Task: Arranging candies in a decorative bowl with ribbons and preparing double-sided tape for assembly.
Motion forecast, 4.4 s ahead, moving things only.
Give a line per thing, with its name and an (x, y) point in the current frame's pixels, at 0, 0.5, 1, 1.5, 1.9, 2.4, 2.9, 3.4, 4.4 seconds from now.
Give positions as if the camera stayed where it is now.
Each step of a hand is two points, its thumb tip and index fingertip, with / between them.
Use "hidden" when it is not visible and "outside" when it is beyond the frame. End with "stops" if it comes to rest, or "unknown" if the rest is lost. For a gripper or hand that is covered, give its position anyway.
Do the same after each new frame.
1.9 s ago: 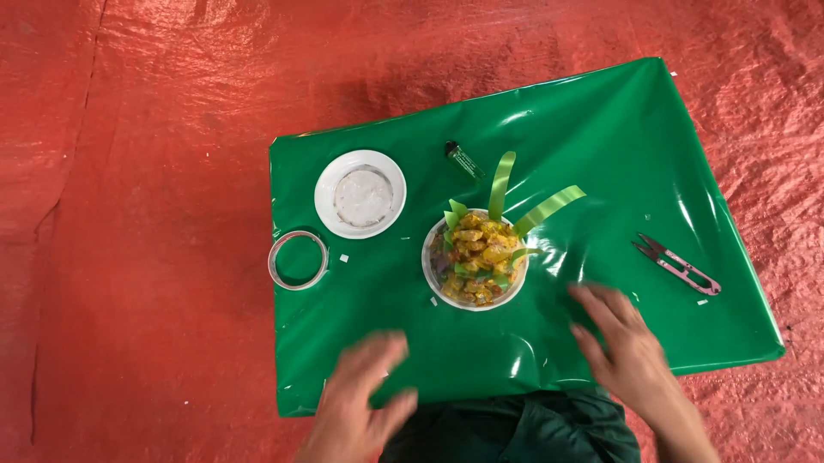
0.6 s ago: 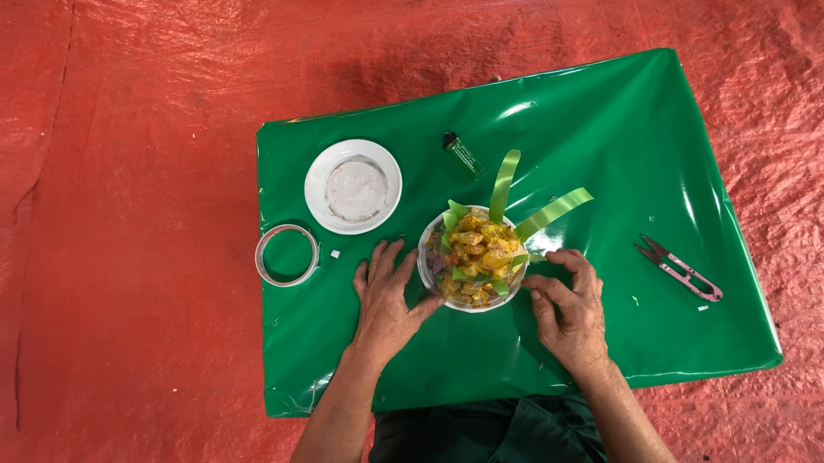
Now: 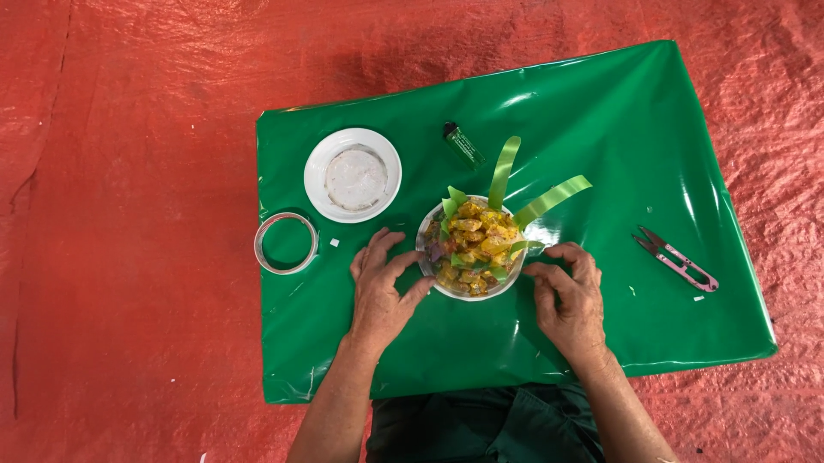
left hand: (433, 276)/(420, 252) (434, 263)/(428, 264) (408, 265)/(404, 270) (223, 329)/(233, 318) (448, 293)/(409, 243) (477, 278)/(434, 224) (480, 282)/(432, 222) (479, 283)/(434, 224) (475, 287)/(427, 225)
right hand: (541, 276)/(527, 275) (537, 275)/(524, 271) (539, 274)/(523, 272) (538, 277)/(524, 267) (537, 285)/(516, 280) (520, 291)/(500, 279) (532, 280)/(516, 259) (541, 281)/(524, 261) (544, 269)/(535, 244)

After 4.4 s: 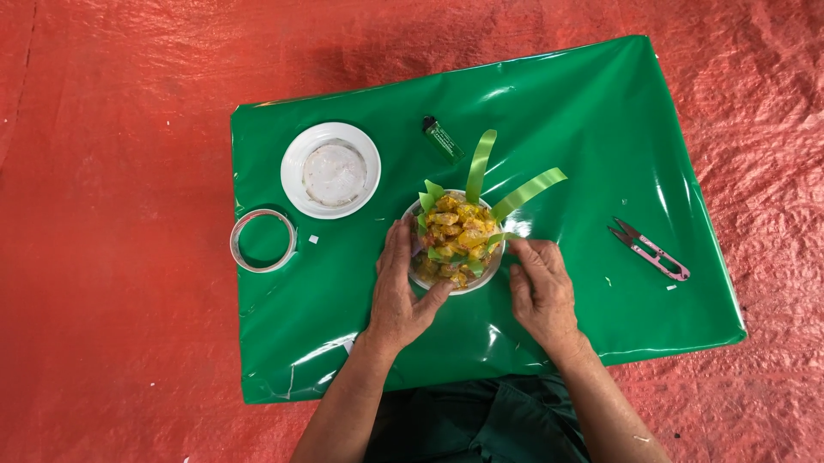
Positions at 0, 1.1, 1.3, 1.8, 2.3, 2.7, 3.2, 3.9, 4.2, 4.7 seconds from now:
left hand: (451, 283)/(403, 222) (429, 271)/(408, 236) (425, 269)/(405, 236) (408, 264)/(409, 254) (410, 264)/(408, 259) (418, 266)/(405, 248) (434, 270)/(406, 231) (448, 264)/(418, 208) (439, 270)/(403, 214) (429, 293)/(396, 243)
right hand: (519, 264)/(509, 239) (513, 269)/(492, 257) (515, 269)/(496, 258) (516, 270)/(493, 264) (512, 271)/(491, 271) (519, 269)/(504, 253) (506, 275)/(496, 251) (501, 247)/(496, 225) (520, 244)/(513, 219) (515, 259)/(509, 239)

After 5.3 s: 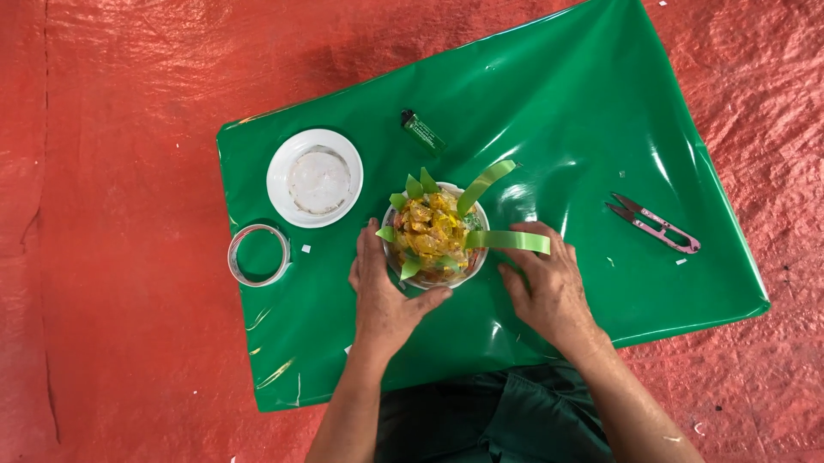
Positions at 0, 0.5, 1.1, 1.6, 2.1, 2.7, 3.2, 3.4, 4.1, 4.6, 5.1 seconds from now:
left hand: (455, 292)/(373, 219) (457, 271)/(389, 214) (454, 279)/(384, 219) (451, 277)/(379, 220) (451, 281)/(384, 225) (402, 277)/(353, 233) (384, 266)/(366, 230) (387, 266)/(369, 230) (396, 265)/(375, 229) stops
right hand: (503, 267)/(498, 253) (471, 257)/(479, 222) (473, 253)/(468, 206) (471, 254)/(469, 198) (474, 256)/(472, 212) (505, 237)/(487, 217) (507, 233)/(485, 212) (500, 234)/(475, 214) (491, 231)/(469, 213) (501, 256)/(478, 245) (499, 251)/(476, 244)

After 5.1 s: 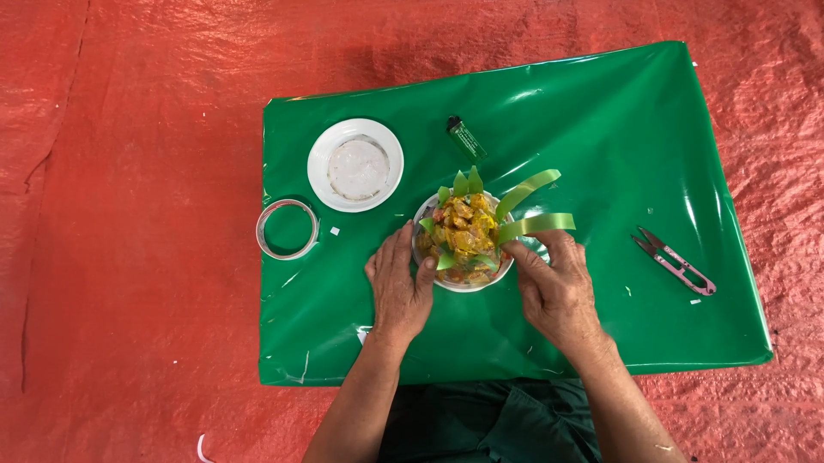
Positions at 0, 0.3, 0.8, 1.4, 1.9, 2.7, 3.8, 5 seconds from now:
white bowl of candies with green ribbons: (465, 238) (463, 238) (462, 237) (467, 236) (465, 239) (463, 227) (464, 225) (454, 221)
left hand: (431, 259)/(410, 223) (433, 268)/(402, 222) (475, 278)/(397, 210) (473, 272)/(404, 208) (458, 278)/(387, 221) (407, 213)/(394, 181) (456, 272)/(409, 213) (446, 271)/(395, 210)
right hand: (530, 261)/(510, 250) (541, 258)/(527, 247) (539, 262)/(529, 248) (534, 258)/(523, 246) (535, 268)/(523, 255) (519, 274)/(519, 244) (495, 270)/(508, 207) (490, 268)/(503, 210)

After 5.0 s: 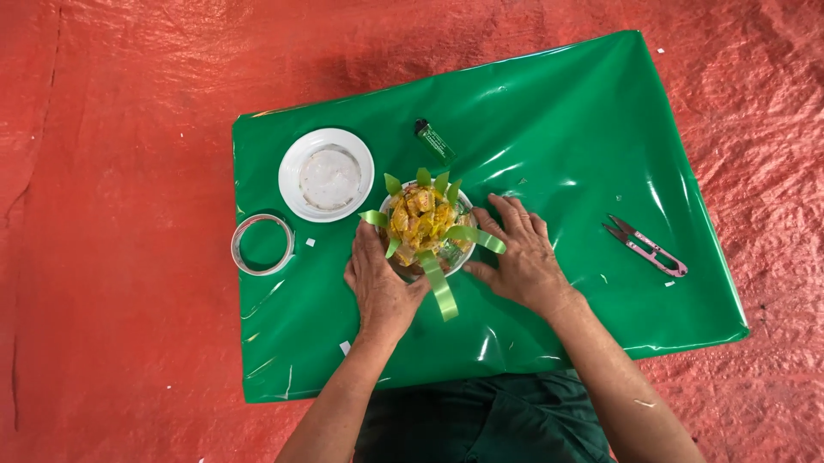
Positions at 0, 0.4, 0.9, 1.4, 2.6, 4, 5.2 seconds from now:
white bowl of candies with green ribbons: (426, 226) (424, 224) (422, 223) (422, 223) (443, 225) stops
left hand: (423, 277)/(366, 220) (432, 270)/(352, 211) (443, 258)/(348, 207) (414, 276)/(341, 230) (439, 251)/(380, 197) (438, 266)/(393, 202) (426, 260)/(399, 210)
right hand: (466, 270)/(474, 212) (461, 278)/(470, 220) (462, 277)/(468, 222) (486, 245)/(482, 207) (465, 266)/(499, 196) (494, 248)/(499, 227) (509, 241)/(495, 237)

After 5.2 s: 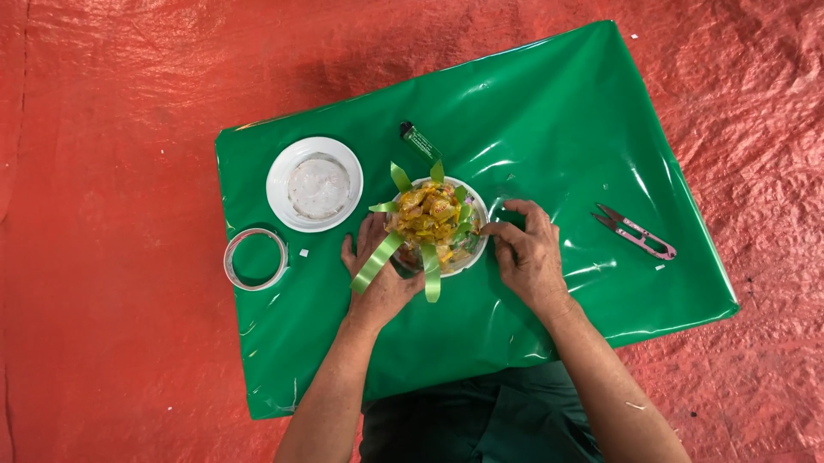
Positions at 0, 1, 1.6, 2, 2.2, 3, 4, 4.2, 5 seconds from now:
left hand: (420, 263)/(390, 215) (418, 269)/(390, 211) (418, 271)/(393, 215) (421, 270)/(387, 212) (422, 270)/(371, 212) (411, 250)/(371, 204) (399, 263)/(369, 214) (401, 264)/(371, 215) (421, 263)/(395, 228)
right hand: (500, 238)/(486, 235) (499, 244)/(483, 216) (499, 234)/(485, 202) (513, 224)/(513, 219) (502, 238)/(496, 215) (498, 247)/(488, 237) (495, 240)/(486, 207) (485, 245)/(472, 207) (480, 247)/(472, 209)

